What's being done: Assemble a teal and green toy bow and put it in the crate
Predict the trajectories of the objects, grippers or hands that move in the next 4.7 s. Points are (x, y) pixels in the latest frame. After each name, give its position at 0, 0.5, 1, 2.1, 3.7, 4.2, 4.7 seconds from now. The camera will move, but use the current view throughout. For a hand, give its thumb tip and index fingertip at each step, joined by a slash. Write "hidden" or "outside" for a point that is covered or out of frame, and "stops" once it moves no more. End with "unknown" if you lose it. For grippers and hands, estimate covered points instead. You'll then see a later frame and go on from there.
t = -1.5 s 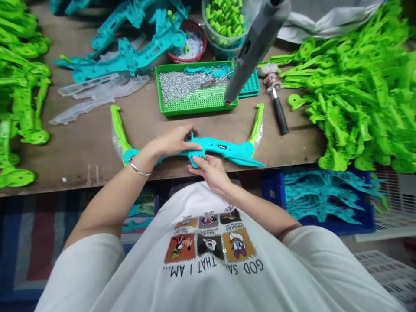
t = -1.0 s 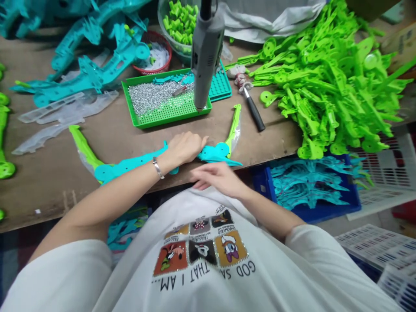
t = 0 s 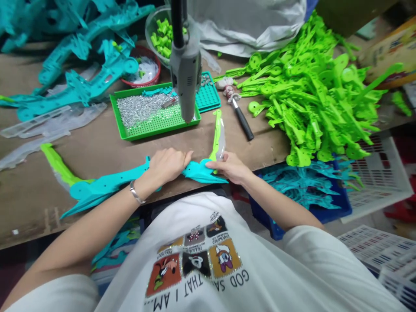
teal and green toy bow: (151, 172) (152, 169) (151, 173) (141, 177) (143, 170) (140, 173) (142, 174)
left hand: (191, 152)/(179, 162) (190, 152)/(178, 160) (191, 152)/(180, 159) (195, 174)/(194, 176) (195, 170)/(190, 172) (194, 168)/(189, 169) (192, 168)/(188, 168)
right hand: (206, 165)/(211, 160) (213, 156)/(213, 156) (204, 165)/(211, 161) (205, 156)/(205, 157) (211, 169)/(216, 174) unknown

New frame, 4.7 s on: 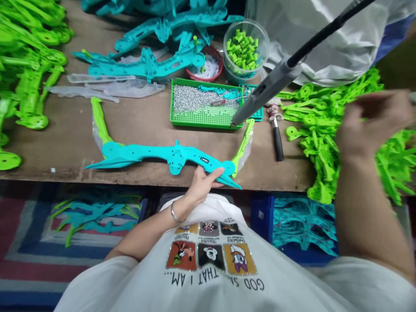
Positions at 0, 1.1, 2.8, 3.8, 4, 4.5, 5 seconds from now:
teal and green toy bow: (176, 158) (176, 154) (175, 154) (193, 154) (199, 153) (202, 152) (211, 156)
gray electric screwdriver: (266, 89) (264, 74) (277, 176) (297, 97) (279, 93) (276, 103) (257, 102)
left hand: (227, 167)/(216, 166) (225, 162)/(214, 165) (227, 161)/(215, 162) (230, 166)/(222, 175) (236, 179)/(234, 179) (131, 149)/(117, 147) (143, 150)/(122, 143)

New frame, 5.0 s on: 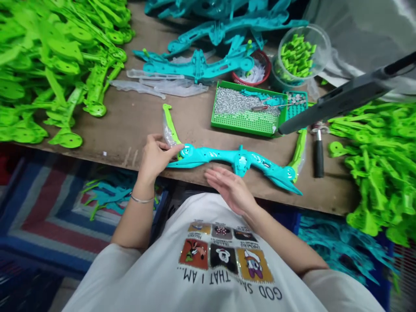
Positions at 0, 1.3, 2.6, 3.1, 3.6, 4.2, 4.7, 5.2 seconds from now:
teal and green toy bow: (241, 161) (247, 166) (243, 163) (248, 156) (249, 156) (251, 155) (251, 155) (247, 154)
gray electric screwdriver: (335, 102) (335, 102) (335, 102) (335, 102) (335, 102) (322, 87) (304, 87) (289, 108)
left hand: (182, 146)/(163, 136) (184, 183)/(186, 159) (193, 168)/(188, 165) (190, 167)/(188, 172) (193, 160)/(190, 165) (192, 158)/(191, 161) (190, 158)/(190, 161) (188, 158)/(192, 161)
right hand: (215, 175)/(214, 171) (202, 172)/(204, 171) (208, 156)/(206, 159) (213, 146)/(216, 150) (266, 148)/(278, 142) (281, 84)/(282, 81) (270, 86)/(273, 91) (247, 103)/(254, 101)

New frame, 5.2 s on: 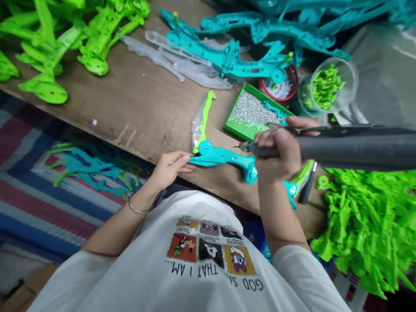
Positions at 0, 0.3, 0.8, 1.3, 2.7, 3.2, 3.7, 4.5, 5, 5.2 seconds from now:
teal and green toy bow: (250, 167) (248, 175) (245, 174) (246, 174) (254, 168) (253, 165) (248, 169) (259, 170) stops
gray electric screwdriver: (338, 149) (259, 161) (241, 157) (228, 155) (340, 135) (264, 134) (315, 142) (387, 155) (360, 137) (355, 137)
left hand: (194, 157)/(193, 158) (193, 157)/(194, 159) (192, 157)/(195, 160) (193, 159)/(192, 162) (194, 157)/(193, 158) (193, 157)/(194, 159) (188, 159)/(186, 157) (264, 107)/(262, 110) (262, 99)/(261, 105) (257, 98)/(258, 104)
right hand: (284, 124)/(287, 122) (208, 152)/(218, 142) unknown

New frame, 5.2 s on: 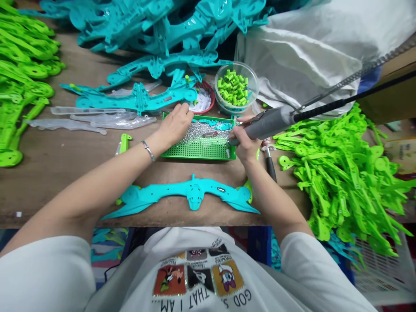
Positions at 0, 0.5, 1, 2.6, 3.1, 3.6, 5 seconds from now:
gray electric screwdriver: (264, 126) (262, 124) (333, 168) (281, 190) (259, 181) (280, 135) (265, 187)
small teal battery cover: hidden (201, 137) (223, 195) (218, 194) (214, 192) (209, 189) (209, 189)
left hand: (185, 118)/(191, 122) (193, 138)/(198, 136) (219, 189)/(221, 190) (216, 196)/(221, 189) (215, 195)/(221, 190) (198, 189)/(210, 183) (205, 190)/(211, 184)
right hand: (234, 125)/(240, 122) (230, 124)/(236, 126) (270, 160)/(273, 153) (234, 187)/(241, 177) (218, 193)/(220, 185) (246, 131)/(245, 133) (219, 194)/(226, 186)

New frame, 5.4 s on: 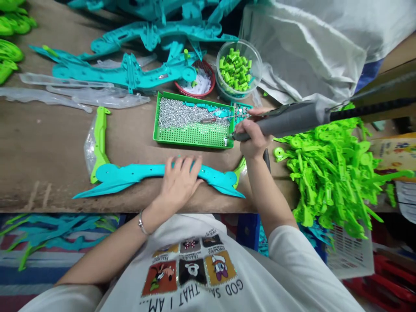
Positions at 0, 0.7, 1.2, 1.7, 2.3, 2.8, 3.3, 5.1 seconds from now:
gray electric screwdriver: (285, 121) (268, 109) (295, 113) (318, 198) (303, 192) (284, 181) (301, 143) (218, 150)
left hand: (201, 175)/(201, 161) (197, 172)/(204, 150) (201, 175)/(196, 149) (199, 174)/(196, 148) (200, 174)/(196, 150) (202, 175)/(193, 144) (187, 186)/(179, 156) (195, 182)/(185, 159)
right hand: (246, 120)/(247, 120) (237, 107)/(238, 112) (253, 112)/(251, 116) (261, 183)/(269, 175) (254, 181)/(263, 172) (238, 182)/(246, 177) (253, 138)/(255, 133) (180, 169)/(187, 157)

